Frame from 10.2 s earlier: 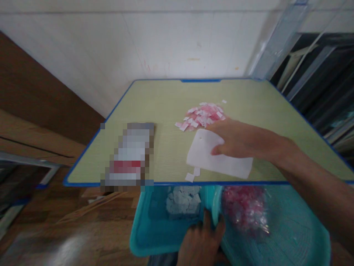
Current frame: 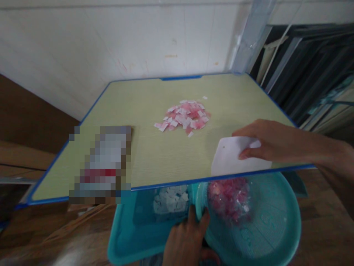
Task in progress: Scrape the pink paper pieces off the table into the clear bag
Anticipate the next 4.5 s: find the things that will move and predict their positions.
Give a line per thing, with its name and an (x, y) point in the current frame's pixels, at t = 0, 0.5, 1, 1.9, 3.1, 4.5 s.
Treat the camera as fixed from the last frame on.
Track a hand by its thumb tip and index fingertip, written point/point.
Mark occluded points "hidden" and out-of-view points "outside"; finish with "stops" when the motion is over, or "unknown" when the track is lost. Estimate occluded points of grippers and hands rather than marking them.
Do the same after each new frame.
white plastic scraper: (239, 157) (247, 168) (234, 123) hidden (217, 127) (175, 165)
small white paper piece: (191, 134) (191, 134) (191, 134) hidden (195, 148) (165, 172)
left hand: outside/(207, 212) (206, 254)/(207, 213) (197, 241)/(208, 213) (215, 265)/(209, 212) outside/(210, 214) outside/(210, 214)
right hand: (238, 154)/(241, 153) (256, 171)/(262, 180) (242, 123)/(238, 125) unknown

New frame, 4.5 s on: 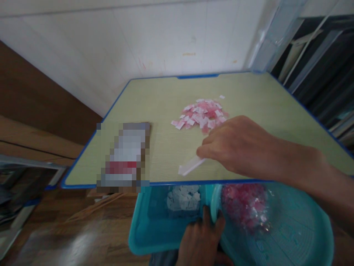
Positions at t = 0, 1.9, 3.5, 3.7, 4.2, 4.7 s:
white plastic scraper: (195, 163) (212, 145) (242, 136) (244, 143) (252, 153) hidden
white paper square: hidden hidden (211, 147) (217, 147) (224, 153) (224, 153)
translucent pink paper piece: hidden hidden (213, 151) (218, 151) (223, 158) hidden
left hand: outside/(221, 216) (208, 247)/(216, 214) (205, 227)/(216, 214) (203, 225)/(217, 214) (203, 226)/(217, 215) (200, 230)/(216, 215)
right hand: (207, 152)/(209, 162) (220, 137)/(212, 141) (253, 130)/(242, 137) (257, 134)/(245, 142) (269, 146)/(251, 151) unknown

